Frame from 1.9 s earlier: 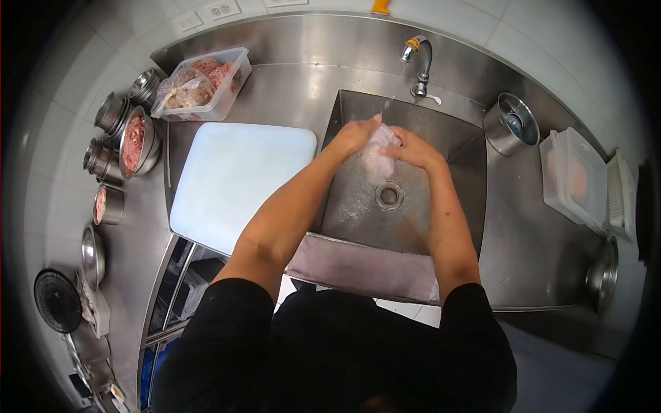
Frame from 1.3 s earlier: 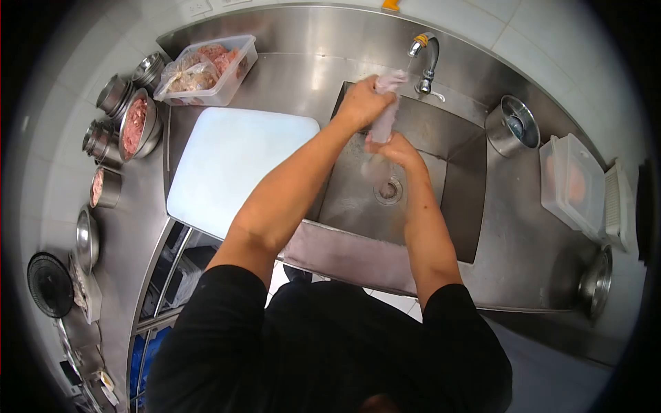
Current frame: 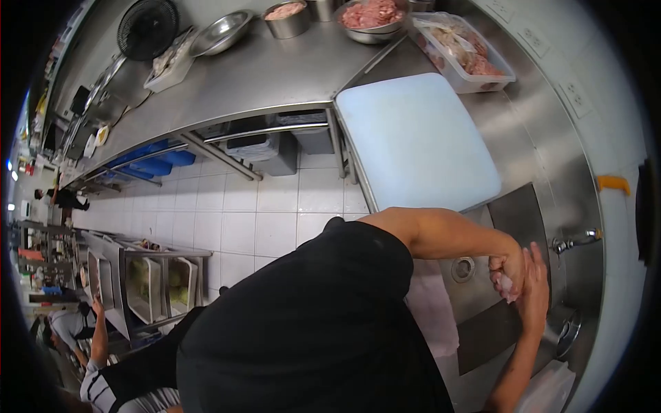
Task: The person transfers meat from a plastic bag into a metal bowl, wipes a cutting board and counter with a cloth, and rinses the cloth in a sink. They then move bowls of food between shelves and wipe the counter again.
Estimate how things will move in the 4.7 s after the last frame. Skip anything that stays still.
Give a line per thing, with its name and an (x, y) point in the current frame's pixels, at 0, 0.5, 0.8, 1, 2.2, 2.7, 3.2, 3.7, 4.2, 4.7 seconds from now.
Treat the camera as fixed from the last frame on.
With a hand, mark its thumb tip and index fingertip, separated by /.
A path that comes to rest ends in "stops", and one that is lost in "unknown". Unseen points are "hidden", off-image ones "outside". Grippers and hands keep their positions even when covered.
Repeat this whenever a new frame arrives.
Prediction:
pale pink cloth: (505, 282) (511, 274) (514, 270) (524, 267) (397, 64) (387, 25) (391, 61) hidden hidden hidden
left hand: (507, 300)/(506, 300) (488, 299)/(500, 291) (507, 286)/(514, 270) (513, 279)/(522, 256) (367, 73)/(384, 86) (341, 13)/(364, 30) (239, 196)/(229, 196) (232, 233)/(236, 239) (197, 215)/(204, 220) (173, 205)/(177, 211)
right hand: (519, 284)/(528, 252) (489, 294)/(495, 286) (513, 290)/(519, 284) (523, 279)/(526, 270) (454, 21)/(455, 16) (397, 27)/(399, 13) (384, 67)/(400, 60) (249, 94)/(258, 83) (234, 91)/(250, 79) (196, 87)/(203, 84)

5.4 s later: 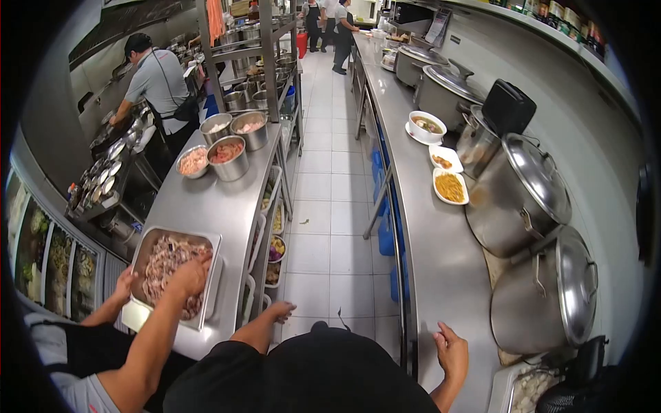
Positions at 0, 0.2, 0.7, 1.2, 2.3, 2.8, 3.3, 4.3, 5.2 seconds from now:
purple cloth: hidden hidden hidden hidden (273, 49) (273, 49) (273, 49) (278, 44) (284, 36)
left hand: (297, 307)/(295, 307) (306, 247)/(304, 247) (282, 250)/(282, 254) (295, 196)/(295, 202) (320, 65)/(319, 71) (324, 41)/(325, 44) (301, 39)/(297, 42) (281, 44)/(277, 43) (287, 34)/(286, 33)
right hand: (438, 334)/(442, 323) (415, 283)/(419, 271) (376, 146)/(373, 143) (334, 109)/(333, 111) (344, 64)/(345, 67) (347, 69)/(349, 73) (346, 58)/(348, 59) (341, 65)/(341, 67) (304, 37)/(303, 37)

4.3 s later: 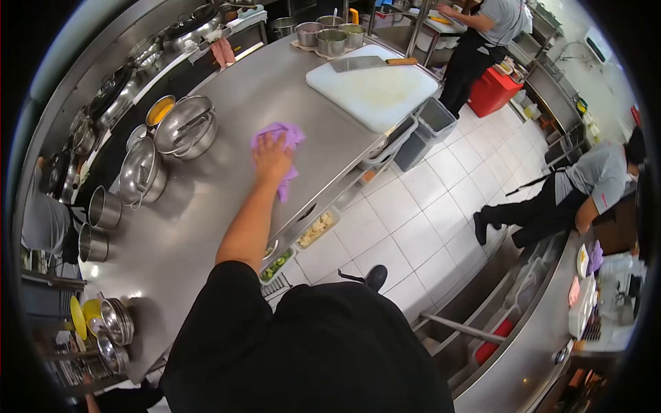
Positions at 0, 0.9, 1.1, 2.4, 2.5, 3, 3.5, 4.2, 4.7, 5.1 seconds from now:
purple cloth: (282, 148) (384, 85) (432, 83) (408, 53) (365, 68) (348, 122) (369, 105) (332, 122) (277, 134) (169, 210)
cleaver with wooden handle: (367, 63) (367, 63) (367, 63) (447, 59) (444, 61) (424, 69) (428, 67) hidden hidden hidden
left hand: (290, 151)/(283, 135) (404, 91)/(407, 82) (432, 87)/(428, 82) (397, 59)/(390, 50) (361, 74)/(352, 62) (359, 126)/(337, 123) (366, 121)/(347, 125) (427, 320)/(424, 318) (410, 332)/(409, 330) (345, 383)/(343, 381)
right hand: (400, 339)/(400, 337) (461, 138)/(458, 134) (436, 80)/(433, 74) (472, 71)/(462, 60) (464, 66)/(454, 57) (419, 51)/(413, 46) (421, 45)/(418, 37) (342, 131)/(329, 112) (279, 134)/(273, 121) (142, 174)/(147, 159)

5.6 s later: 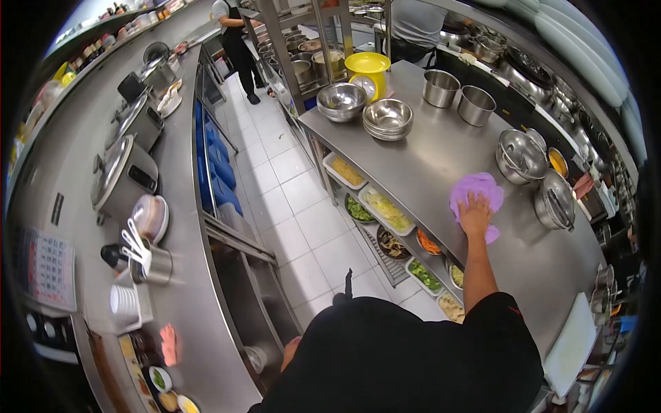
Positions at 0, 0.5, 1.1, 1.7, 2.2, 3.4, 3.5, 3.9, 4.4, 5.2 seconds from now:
purple cloth: (477, 198) (474, 194) (461, 152) (445, 158) stops
left hand: (303, 337)/(303, 335) (283, 282)/(283, 276) (288, 220)/(290, 217) (269, 201)/(271, 204) (228, 58)/(231, 55) unknown
right hand: (459, 201)/(472, 191) (456, 193)/(469, 188) (443, 144)/(457, 143) (426, 153)/(440, 152) (425, 155)/(440, 153) unknown

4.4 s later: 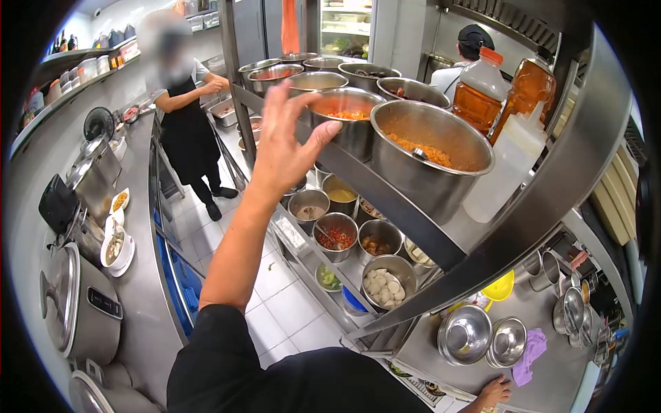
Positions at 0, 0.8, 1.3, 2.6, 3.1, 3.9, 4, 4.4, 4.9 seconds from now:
steel pot of orange minced paste with spoon: (429, 155) (439, 147) (435, 158) stops
steel pot of pale yellow shreds: (315, 85) (315, 85) hidden (309, 91) (306, 77) (332, 365) (451, 394) outside hidden
left hand: (328, 126)/(318, 91) (407, 203)/(396, 175) (378, 70)/(380, 50) (287, 102)/(284, 94) (295, 76)/(282, 74) (306, 401)/(280, 376) outside outside unknown
right hand: (503, 376)/(513, 383) (504, 377)/(512, 383) (504, 377)/(512, 384) (501, 376)/(511, 381) (504, 375)/(513, 383) (496, 398)/(507, 394) outside/(504, 408) outside unknown

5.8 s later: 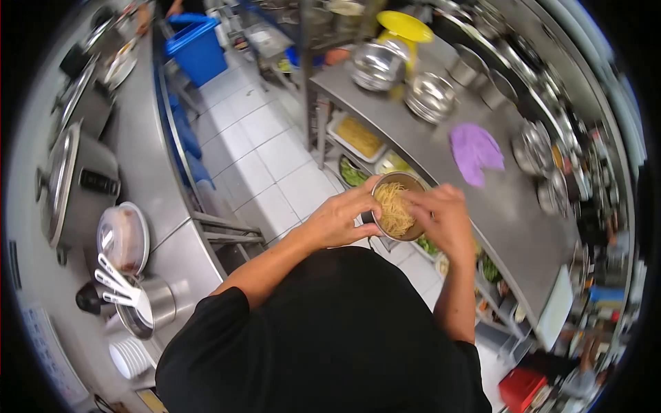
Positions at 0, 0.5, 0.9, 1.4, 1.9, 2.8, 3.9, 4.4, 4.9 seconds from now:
purple cloth: (475, 152) (470, 148) (476, 147) (469, 153) (443, 153) (445, 161) (443, 161) (442, 163) (463, 161)
steel pot of pale yellow shreds: (399, 206) (246, 111) outside outside outside outside outside outside hidden
left hand: (379, 233)/(375, 213) (235, 128)/(224, 117) (189, 7)/(181, 6) outside outside outside unknown
right hand: (420, 207)/(422, 199) (458, 161)/(466, 161) (462, 147)/(476, 145) (449, 139)/(459, 145) (411, 143)/(426, 146) (419, 144)/(435, 146) (415, 144)/(440, 148) (422, 145)/(431, 152) (458, 148)/(472, 150)

